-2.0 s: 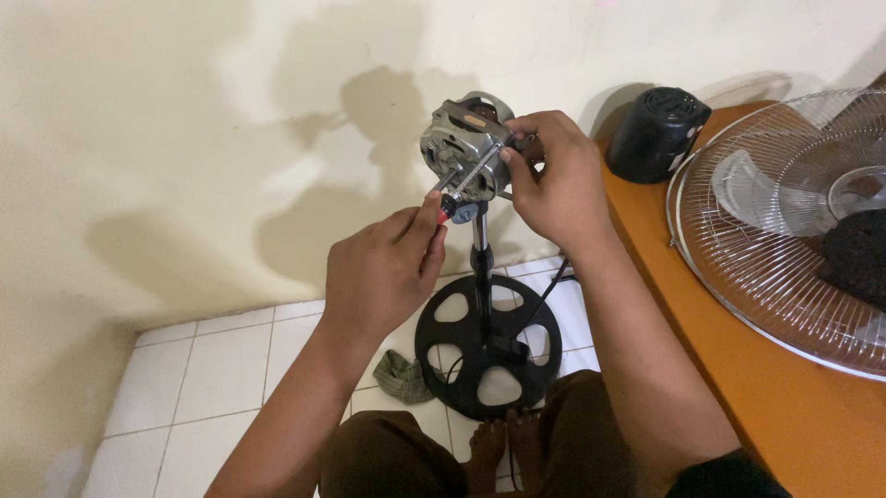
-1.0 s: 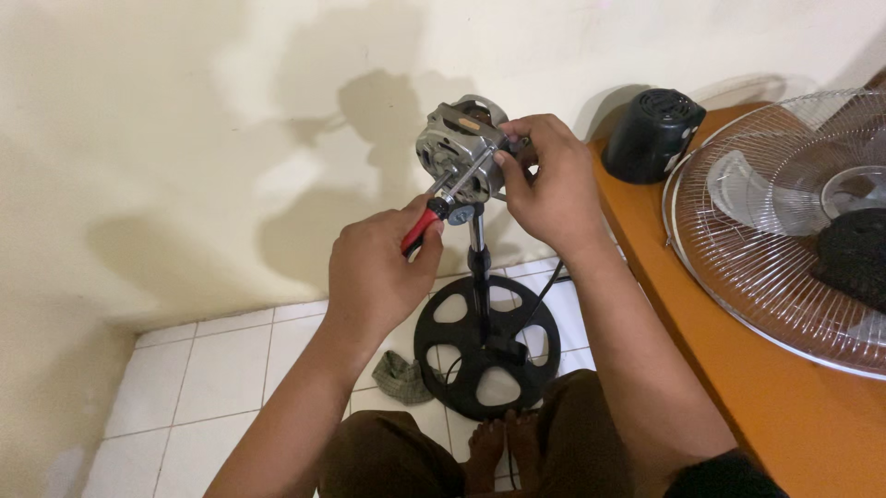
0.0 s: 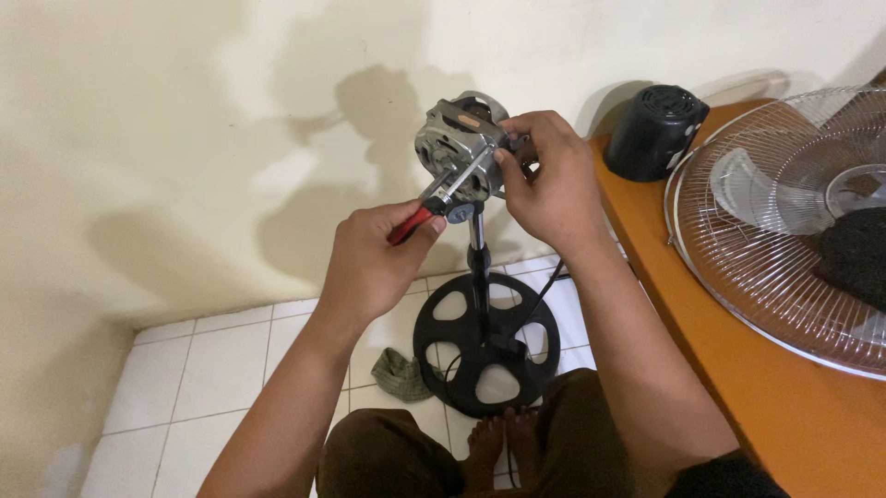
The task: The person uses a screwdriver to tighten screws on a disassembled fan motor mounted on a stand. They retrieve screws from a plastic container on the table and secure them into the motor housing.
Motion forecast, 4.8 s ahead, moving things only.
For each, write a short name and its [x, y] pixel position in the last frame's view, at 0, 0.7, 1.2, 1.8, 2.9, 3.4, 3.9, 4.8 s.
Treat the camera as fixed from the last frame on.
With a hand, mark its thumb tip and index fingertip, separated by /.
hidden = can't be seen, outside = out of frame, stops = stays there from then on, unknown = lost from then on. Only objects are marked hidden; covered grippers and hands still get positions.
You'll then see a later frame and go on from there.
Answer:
red and black screwdriver: [436, 205] [441, 204] [444, 202] [449, 199] [433, 210] [497, 249] [639, 305] [795, 409]
left hand: [437, 225]/[435, 229] [441, 230]/[426, 202] [435, 224]/[425, 192] [419, 233]/[425, 189] [437, 234]/[421, 206] [507, 272]/[490, 246] [649, 326]/[631, 300] [809, 433]/[782, 406]
right hand: [501, 154]/[506, 130] [504, 154]/[509, 128] [504, 151]/[506, 127] [506, 151]/[510, 127] [506, 152]/[513, 118] [570, 184]/[581, 154] [715, 275]/[733, 249] outside

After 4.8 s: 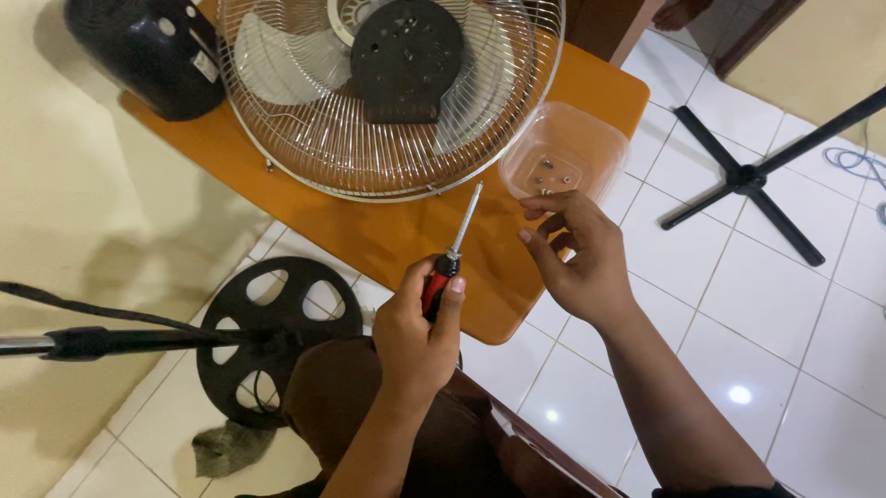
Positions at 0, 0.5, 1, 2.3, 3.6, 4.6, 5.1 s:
red and black screwdriver: [448, 263] [475, 254] [471, 250] [453, 263] [455, 265] [456, 269] [454, 273]
clear plastic container: [562, 158] [562, 158] [563, 172] [540, 235] stops
left hand: [462, 279]/[445, 264] [487, 269]/[472, 254] [484, 264]/[468, 251] [468, 275]/[452, 260] [466, 277]/[452, 263] [468, 282]/[453, 267] [466, 286]/[451, 270]
right hand: [525, 233]/[530, 207] [574, 198]/[572, 181] [554, 231]/[559, 219] [532, 271]/[527, 267] [527, 242]/[509, 232] [528, 257]/[526, 260] [525, 238]/[523, 222]

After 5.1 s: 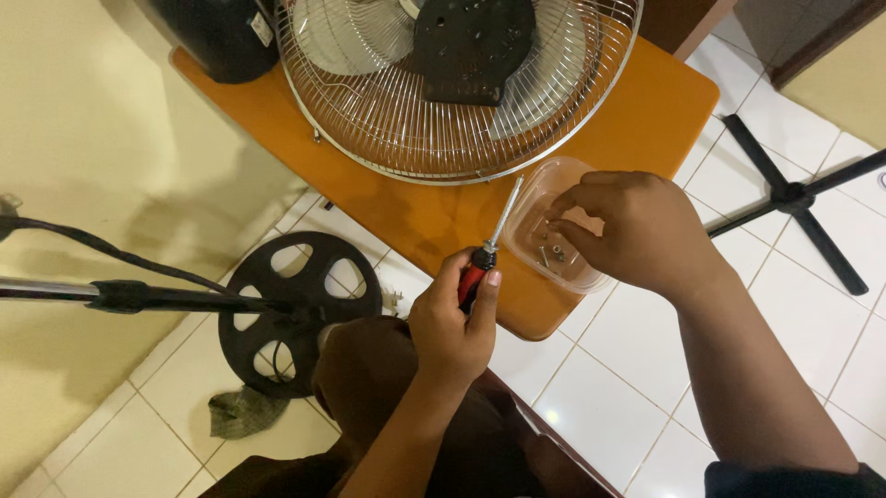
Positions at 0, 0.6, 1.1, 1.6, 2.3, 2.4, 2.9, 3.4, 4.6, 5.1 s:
red and black screwdriver: [485, 257] [387, 295] [237, 374] [20, 491] outside outside outside outside [31, 440] [62, 418]
small metal screw: [551, 225] [443, 236] [244, 315] [58, 427] outside outside outside [31, 456] [63, 411] [87, 397]
left hand: [495, 272]/[481, 254] [402, 314]/[388, 291] [251, 395]/[240, 369] outside/[31, 479] outside outside outside/[21, 466] outside/[24, 457] [66, 427]/[47, 414] [95, 405]/[88, 389]
right hand: [562, 229]/[561, 213] [454, 240]/[456, 220] [269, 325]/[258, 305] [84, 431]/[68, 414] [1, 471]/outside outside [15, 476]/outside [76, 433]/[57, 434] [96, 397]/[71, 391] [100, 394]/[71, 388]

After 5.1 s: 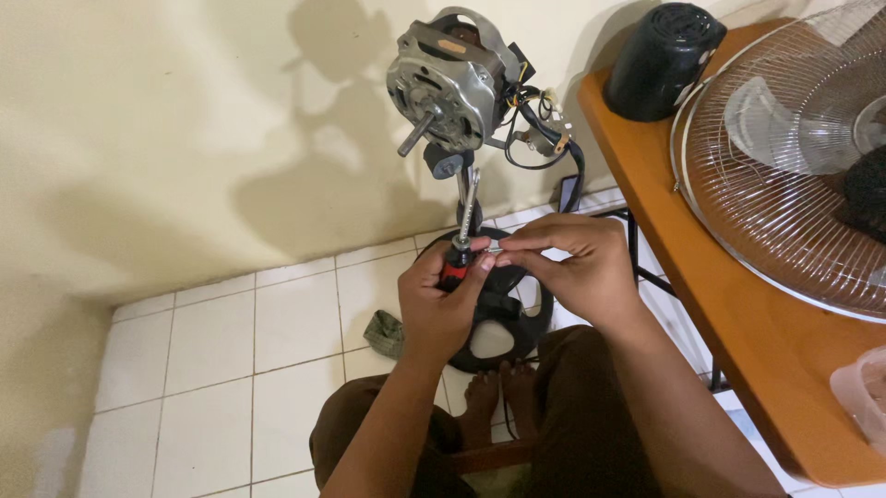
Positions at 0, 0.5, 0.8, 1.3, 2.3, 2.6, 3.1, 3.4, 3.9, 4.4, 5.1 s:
red and black screwdriver: [460, 252] [451, 247] [455, 230] [462, 207] [468, 182] [458, 180] [444, 180] [438, 174] [427, 167] [424, 171] [439, 177]
small metal screw: [493, 250] [490, 233] [477, 205] hidden hidden hidden [477, 152] [473, 151] [466, 152] hidden hidden
left hand: [488, 258]/[484, 245] [481, 243]/[474, 235] [472, 217]/[459, 208] [468, 201]/[462, 177] [481, 170]/[469, 155] [477, 164]/[465, 161] [468, 166]/[464, 159] [464, 161]/[462, 159] [455, 160]/[458, 158] [456, 159]/[456, 157] [465, 163]/[463, 158]
right hand: [506, 255]/[506, 239] [508, 239]/[504, 216] [498, 199]/[495, 158] [489, 177]/[491, 130] [494, 161]/[495, 140] [492, 156]/[492, 134] [488, 158]/[489, 139] [484, 157]/[488, 136] [480, 159]/[482, 144] stops

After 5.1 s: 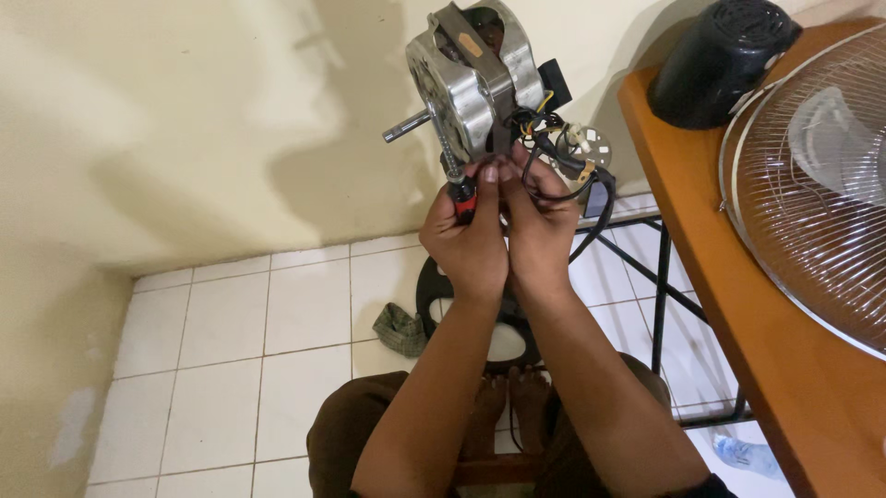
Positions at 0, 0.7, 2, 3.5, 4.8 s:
red and black screwdriver: [460, 185] [451, 184] [438, 226] [453, 248] [458, 231]
left hand: [489, 172]/[487, 166] [484, 172]/[484, 169] [486, 224]/[497, 215] [483, 239]/[473, 212] [477, 217]/[469, 183]
right hand: [508, 173]/[505, 149] [512, 179]/[513, 149] [519, 243]/[523, 217] [526, 196]/[521, 185] [517, 179]/[515, 161]

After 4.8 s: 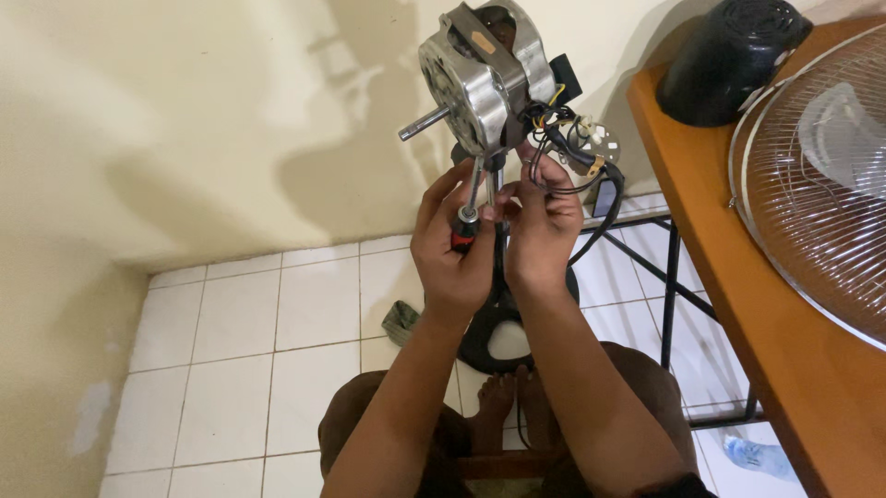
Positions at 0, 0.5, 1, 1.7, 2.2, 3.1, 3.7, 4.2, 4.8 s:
red and black screwdriver: [467, 221] [468, 215] [484, 210] [482, 203] [480, 204] [475, 206] [466, 202] [419, 236] [423, 211]
left hand: [485, 208]/[478, 174] [488, 205]/[480, 162] [497, 207]/[492, 160] [501, 201]/[495, 157] [499, 201]/[497, 156] [501, 206]/[497, 153] [497, 205]/[491, 157] [422, 249]/[420, 230] [422, 228]/[409, 202]
right hand: [524, 172]/[522, 154] [520, 174]/[520, 158] [526, 160]/[522, 147] [523, 161]/[527, 142] [520, 171]/[524, 144] [514, 164]/[525, 139] [507, 164]/[524, 138] [507, 161]/[524, 139] [521, 156]/[535, 129]

